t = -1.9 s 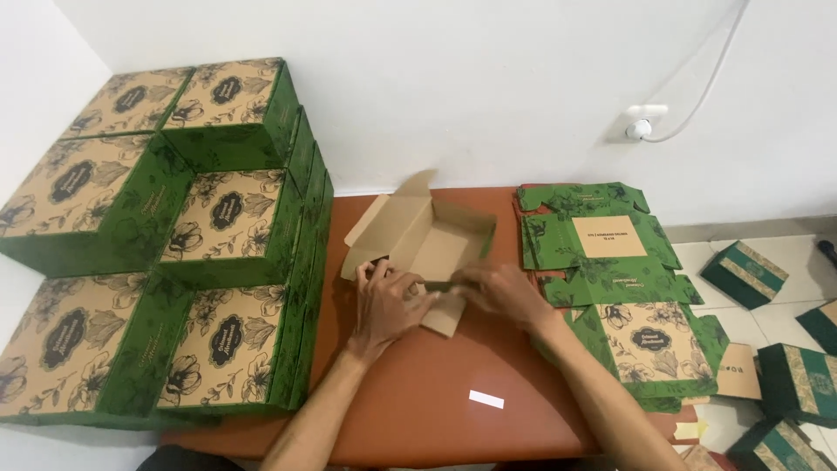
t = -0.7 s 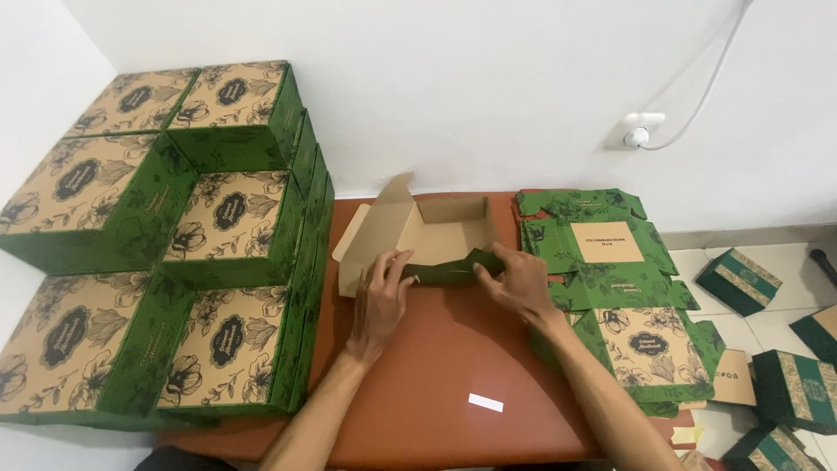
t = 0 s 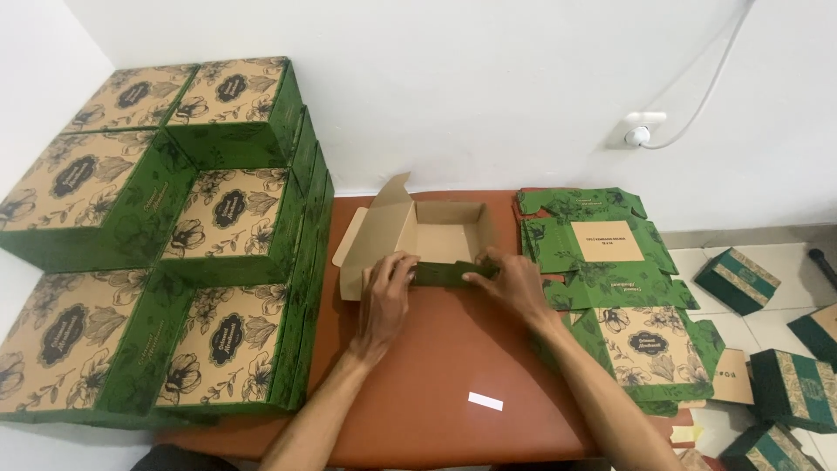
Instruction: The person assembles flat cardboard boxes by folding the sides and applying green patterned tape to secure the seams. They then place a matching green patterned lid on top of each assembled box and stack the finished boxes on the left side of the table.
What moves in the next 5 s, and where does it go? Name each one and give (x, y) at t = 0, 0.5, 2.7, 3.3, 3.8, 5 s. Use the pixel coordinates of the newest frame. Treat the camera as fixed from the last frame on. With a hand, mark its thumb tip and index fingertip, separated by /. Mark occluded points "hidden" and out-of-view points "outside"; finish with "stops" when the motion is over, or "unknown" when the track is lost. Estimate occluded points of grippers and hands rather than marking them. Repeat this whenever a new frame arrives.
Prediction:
green and tan floral cardboard box: (438, 246) (437, 250) (449, 286) (453, 276) (449, 271) (455, 267)
left hand: (407, 275)/(418, 260) (405, 276)/(420, 262) (387, 266)/(366, 238) (385, 260)/(370, 248) (390, 259)/(393, 260) (408, 276)/(411, 241)
right hand: (464, 278)/(480, 267) (464, 271)/(478, 277) (509, 233)/(510, 213) (511, 225)/(522, 210) (506, 235)/(509, 225) (495, 267)/(490, 241)

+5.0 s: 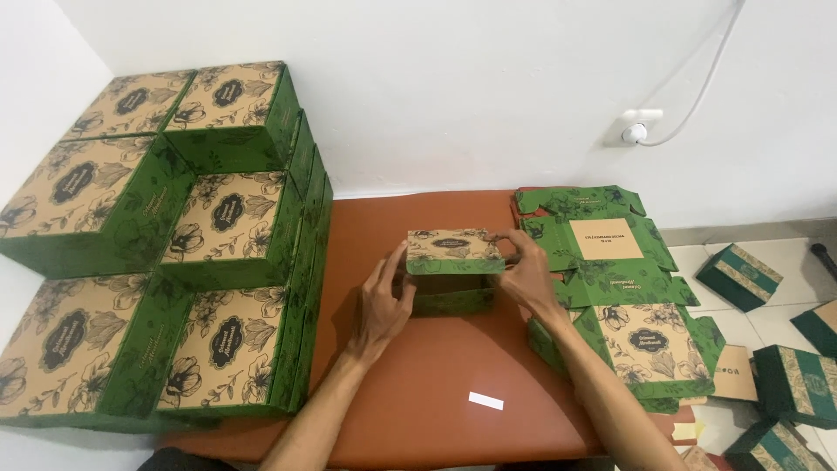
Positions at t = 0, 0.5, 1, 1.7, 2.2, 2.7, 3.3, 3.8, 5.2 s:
green and tan floral cardboard box: (452, 268) (442, 273) (450, 260) (451, 260) (450, 260) (451, 260) (449, 260) (437, 248) (283, 208)
left hand: (406, 278)/(407, 243) (398, 285)/(403, 246) (431, 285)/(434, 263) (420, 283)/(432, 261) (421, 280)/(432, 260) (431, 294)/(435, 264) (433, 294)/(437, 268) (430, 292)/(402, 242) (403, 292)/(381, 252)
right hand: (493, 267)/(487, 241) (473, 314)/(451, 258) (464, 288)/(448, 255) (457, 299)/(445, 256) (465, 289)/(447, 255) (461, 305)/(444, 259) (452, 296)/(438, 265) (471, 262)/(458, 240) (312, 260)/(320, 172)

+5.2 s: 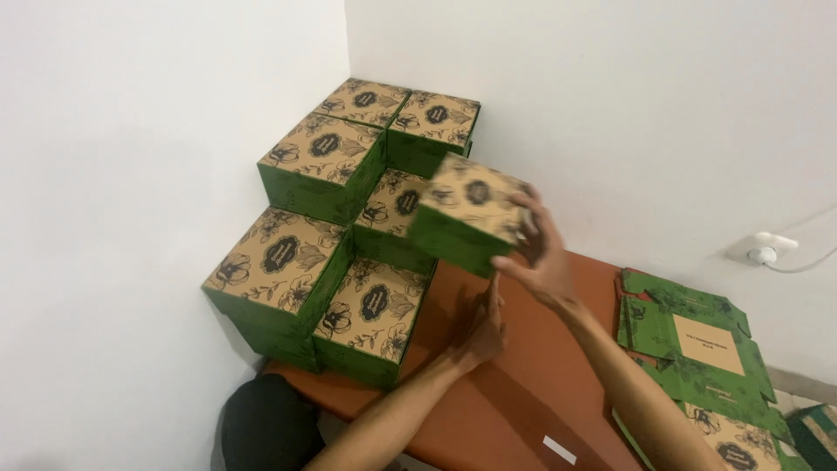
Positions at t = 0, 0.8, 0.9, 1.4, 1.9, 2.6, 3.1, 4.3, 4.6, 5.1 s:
green and tan floral cardboard box: (471, 212) (410, 178) stops
flat green and tan box blank: (713, 390) (713, 390) (713, 390) (715, 397) (714, 393) (712, 393) (730, 357) (549, 275) (552, 275) (546, 277)
left hand: (510, 318)/(493, 277) (510, 317)/(507, 291) (514, 321)/(504, 283) (502, 324)/(508, 279) (504, 323)/(509, 279) (504, 324)/(508, 280) (503, 324)/(508, 280) (500, 305)/(491, 257) (512, 294)/(506, 272) (519, 322)/(534, 310)
right hand: (487, 259)/(512, 194) (474, 243)/(498, 196) (508, 260)/(523, 221) (628, 346)/(671, 342) (624, 340)/(644, 334) (647, 334)/(645, 333) (766, 315)/(773, 312) (596, 323)/(617, 288) (572, 324)/(579, 302) (562, 331)/(557, 330)

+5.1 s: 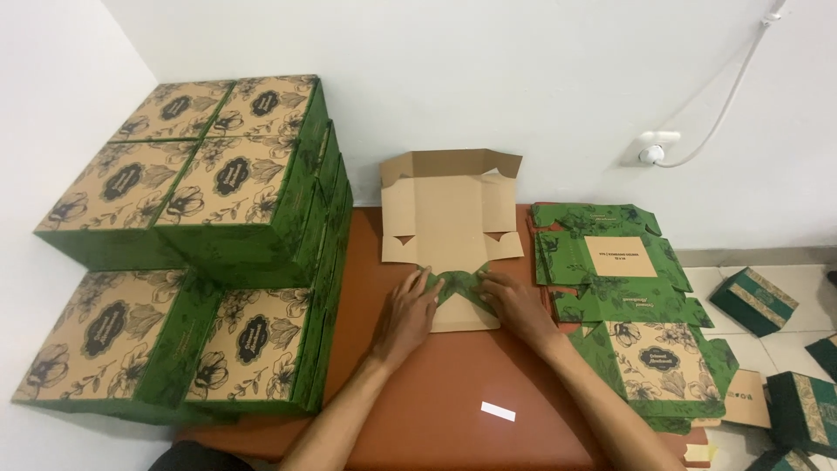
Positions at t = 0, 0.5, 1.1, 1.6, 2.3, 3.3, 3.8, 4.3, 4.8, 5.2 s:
left hand: (433, 299)/(446, 281) (449, 310)/(452, 285) (458, 308)/(454, 281) (453, 308)/(450, 274) (452, 330)/(438, 288) (456, 316)/(448, 282) (456, 309)/(430, 274) (447, 294)/(423, 247) (451, 297)/(440, 270) (453, 302)/(450, 272)
right hand: (480, 293)/(476, 292) (471, 299)/(462, 287) (461, 303)/(453, 281) (463, 303)/(455, 278) (478, 324)/(477, 281) (476, 328)/(483, 305) (479, 291)/(489, 266) (480, 285)/(475, 249) (480, 291)/(468, 272) (469, 295)/(461, 285)

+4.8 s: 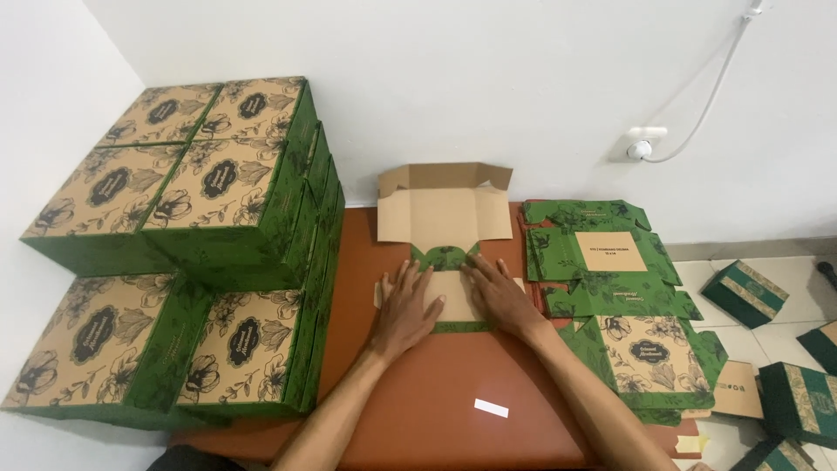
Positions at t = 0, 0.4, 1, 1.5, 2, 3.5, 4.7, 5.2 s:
flat green and tan box blank: (445, 250) (443, 257) (445, 258) (440, 244) (452, 251) (449, 282) (446, 276) (449, 272)
left hand: (444, 295)/(433, 269) (446, 301)/(443, 271) (444, 312)/(436, 268) (439, 295)/(440, 292) (415, 288)/(360, 242) (417, 294)/(396, 271) (407, 276)/(389, 250) (400, 273)/(402, 259)
right hand: (474, 289)/(461, 270) (462, 293)/(454, 283) (478, 281)/(489, 263) (489, 295)/(476, 279) (512, 264)/(519, 258) (477, 290)/(481, 266) (471, 291)/(492, 240) (495, 273)/(503, 240)

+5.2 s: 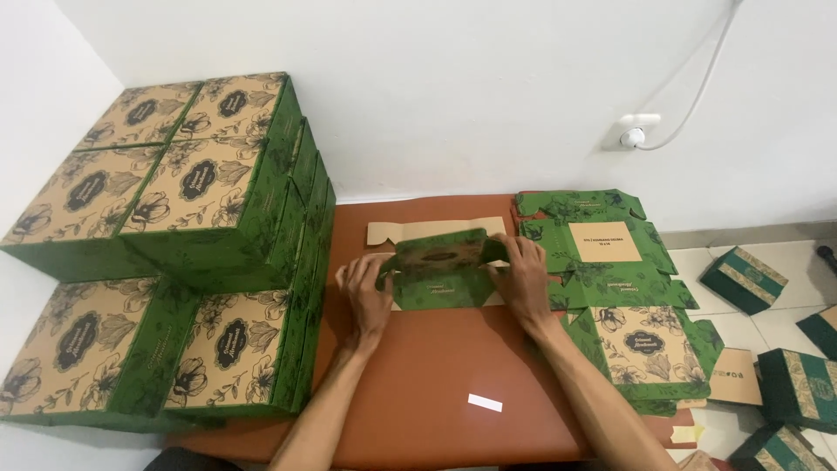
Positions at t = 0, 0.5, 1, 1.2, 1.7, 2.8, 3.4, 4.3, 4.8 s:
flat green and tan box blank: (441, 267) (441, 274) (436, 273) stops
left hand: (392, 269)/(393, 255) (385, 295)/(396, 289) (435, 303)/(439, 291) (433, 289)/(421, 285) (438, 318)/(420, 282) (425, 311)/(419, 286) (416, 331)/(421, 309) (409, 293)/(389, 256) (415, 285)/(403, 261)
right hand: (489, 266)/(495, 233) (492, 277)/(482, 288) (457, 289)/(455, 269) (455, 294)/(454, 274) (465, 292)/(460, 284) (466, 274)/(471, 250) (479, 261)/(485, 239) (455, 291)/(445, 278) (453, 291)/(440, 271)

